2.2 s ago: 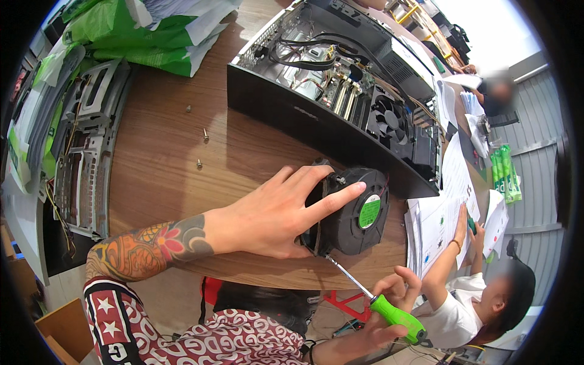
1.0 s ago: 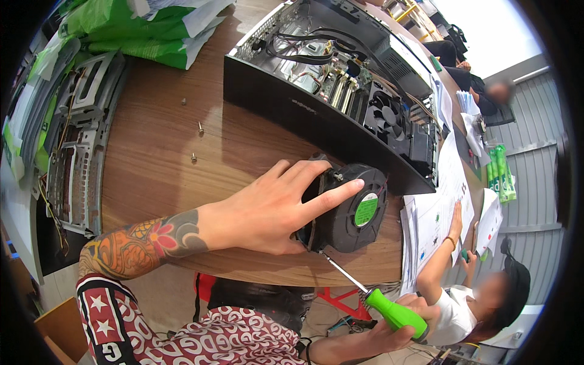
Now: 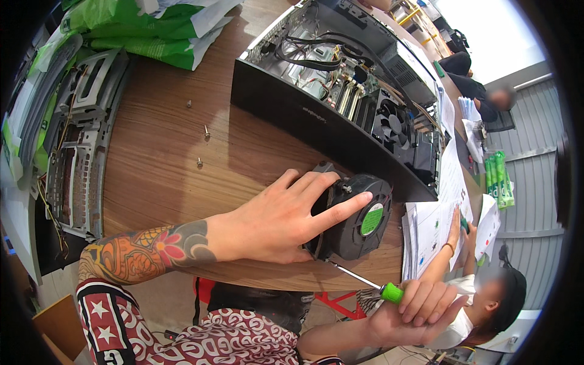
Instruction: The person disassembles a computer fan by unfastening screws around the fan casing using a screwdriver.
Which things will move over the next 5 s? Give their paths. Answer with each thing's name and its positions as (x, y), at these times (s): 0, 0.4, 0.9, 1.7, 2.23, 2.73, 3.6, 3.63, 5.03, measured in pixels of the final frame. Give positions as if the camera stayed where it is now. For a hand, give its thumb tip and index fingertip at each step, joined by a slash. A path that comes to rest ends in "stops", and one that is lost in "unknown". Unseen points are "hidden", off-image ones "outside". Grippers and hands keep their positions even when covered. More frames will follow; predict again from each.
green-handled screwdriver: (391, 293) (386, 307) (380, 307) (381, 304) (374, 313) (379, 307) (374, 310) (374, 311) (374, 307)
right hand: (467, 299)/(432, 321) outside/(407, 357) (446, 347)/(426, 343) (439, 355)/(397, 359) outside/(385, 362) (439, 346)/(415, 346) (433, 353)/(401, 348) (427, 360)/(400, 350) (434, 339)/(397, 347)

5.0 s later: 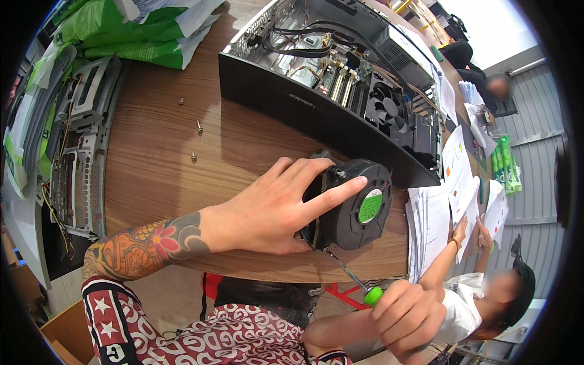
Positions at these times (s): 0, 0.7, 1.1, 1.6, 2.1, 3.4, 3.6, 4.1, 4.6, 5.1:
green-handled screwdriver: (374, 297) (369, 306) (368, 300) (372, 298) (378, 295) (372, 299) (375, 304) (380, 291) (380, 291) (387, 292)
left hand: (305, 238)/(366, 181) (308, 240)/(368, 187) (308, 241)/(366, 184) (310, 241)/(366, 185) (309, 243)/(365, 189) (311, 242)/(364, 187) (314, 244)/(368, 187) (300, 244)/(352, 186) (300, 240)/(350, 183) (296, 241)/(347, 183)
right hand: (439, 331)/(400, 340) (383, 360)/(387, 350) outside/(384, 356) (444, 330)/(401, 341) (448, 336)/(406, 341) (420, 361)/(391, 354) outside/(399, 361) (453, 316)/(411, 335) (442, 317)/(406, 335) (413, 357)/(398, 345)

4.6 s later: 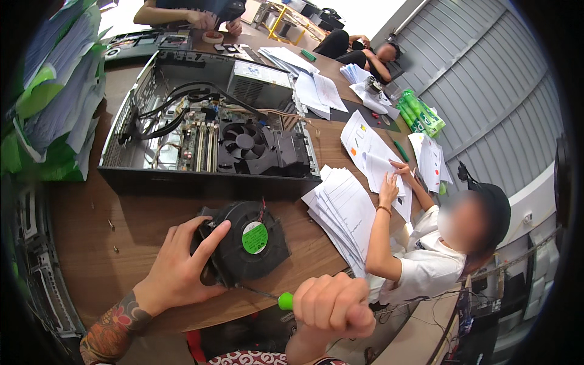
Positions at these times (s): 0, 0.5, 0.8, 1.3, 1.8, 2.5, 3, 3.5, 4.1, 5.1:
green-handled screwdriver: (287, 301) (288, 301) (295, 305) (293, 303) (291, 296) (316, 294) (298, 299) (295, 305) (288, 309) (325, 311)
left hand: (224, 284)/(228, 224) (222, 285)/(226, 225) (225, 286)/(230, 225) (226, 286)/(228, 223) (229, 284)/(233, 223) (217, 288)/(216, 227) (217, 284)/(225, 224) (217, 282)/(222, 223) (217, 279)/(219, 220) (217, 270)/(218, 245)
right hand: (367, 300)/(347, 326) (350, 347)/(340, 338) (345, 331)/(336, 345) (344, 292)/(334, 322) (350, 309)/(337, 323) (325, 316)/(322, 325) (347, 312)/(341, 323) (348, 308)/(327, 331) (325, 349)/(316, 347) (387, 310)/(364, 327)

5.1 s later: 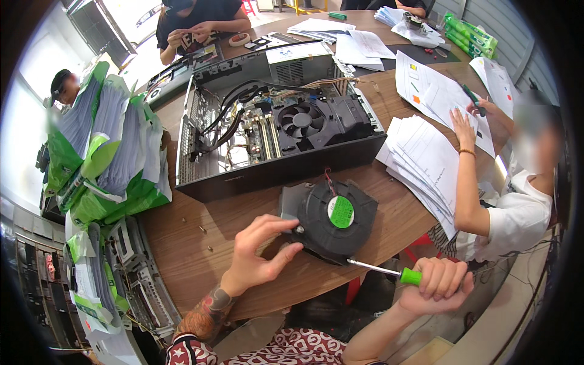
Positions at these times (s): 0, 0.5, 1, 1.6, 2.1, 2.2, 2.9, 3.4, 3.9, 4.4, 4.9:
black blower fan with green label and metal bracket: (332, 217) (346, 221) (340, 229) (341, 230) (339, 232) (337, 228) (317, 216) (316, 214) (319, 219) (312, 213) (304, 205)
green-handled screwdriver: (410, 276) (420, 288) (426, 291) (406, 296) (412, 283) (406, 278) (396, 250) (365, 251) (370, 231) (350, 225) (385, 250)
left hand: (300, 247)/(296, 224) (321, 282)/(330, 268) (311, 268)/(323, 238) (320, 277)/(328, 261) (315, 269)/(338, 250) (305, 261)/(327, 240) (292, 252)/(291, 227) (298, 246)/(293, 224) (304, 245)/(284, 232) (296, 234)/(271, 216) (290, 236)/(257, 209)
right hand: (471, 272)/(448, 294) (482, 287)/(456, 306) (487, 293)/(459, 310) (477, 304)/(444, 319) (473, 288)/(445, 308) (466, 288)/(439, 307) (441, 259)/(414, 286) (429, 266)/(375, 292) (403, 252)/(407, 228) (357, 247)/(385, 223) (416, 311)/(438, 257)

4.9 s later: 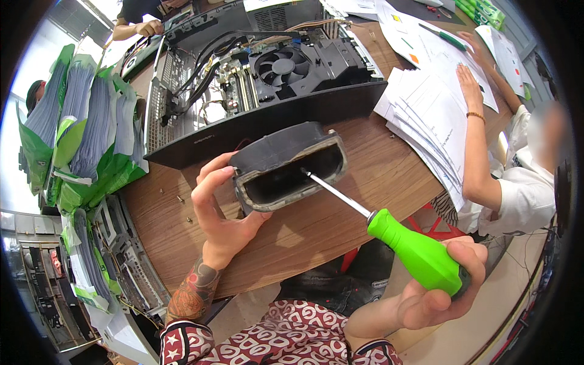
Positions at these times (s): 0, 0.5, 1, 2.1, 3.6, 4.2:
black blower fan with green label and metal bracket: (287, 166) (292, 177) (293, 175) (294, 176) (313, 182) (323, 189)
green-handled screwdriver: (385, 226) (334, 221) (319, 214) (330, 219) (409, 270) (421, 258)
left hand: (273, 202)/(228, 174) (279, 210)/(241, 187) (278, 207)/(249, 187) (280, 210)/(248, 186) (299, 235)/(314, 229) (313, 252)/(336, 243)
right hand: (420, 311)/(449, 238) (343, 276)/(391, 223) (312, 256)/(356, 216) (339, 262)/(380, 215) (474, 311)/(465, 270) (526, 285)/(499, 261)

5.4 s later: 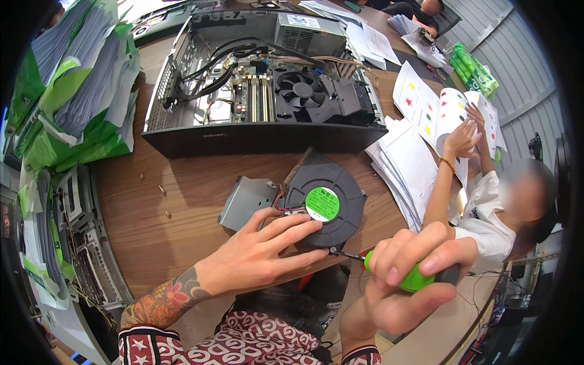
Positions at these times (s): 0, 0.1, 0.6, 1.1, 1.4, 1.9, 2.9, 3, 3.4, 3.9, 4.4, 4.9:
black blower fan with green label and metal bracket: (318, 203) (318, 204) (317, 205) (317, 199) (314, 201) (316, 204) (335, 198) (339, 199) (340, 200) (364, 189) (336, 179) (344, 200)
green-handled screwdriver: (376, 263) (374, 264) (372, 265) (383, 262) (378, 284) (380, 251) (401, 275) (409, 271) (400, 255) (372, 250) (416, 228) (433, 262)
left hand: (296, 267)/(322, 254) (296, 266)/(322, 254) (296, 271)/(318, 255) (297, 269)/(320, 255) (288, 269)/(313, 255) (290, 265)/(308, 253) (311, 236)/(364, 182) (318, 235)/(364, 184) (331, 241)/(363, 184) (337, 242)/(371, 185) (321, 237)/(353, 186) (328, 243)/(365, 189)
right hand: (459, 311)/(427, 265) (442, 316)/(425, 260) (410, 305)/(420, 250) (381, 291)/(364, 235) (349, 307)/(366, 273) (385, 218)/(394, 232) (356, 276)/(403, 256) (381, 275)/(411, 252) (416, 283)/(398, 222) (328, 296)/(348, 266) (382, 213)/(396, 206) (465, 274)/(403, 248)

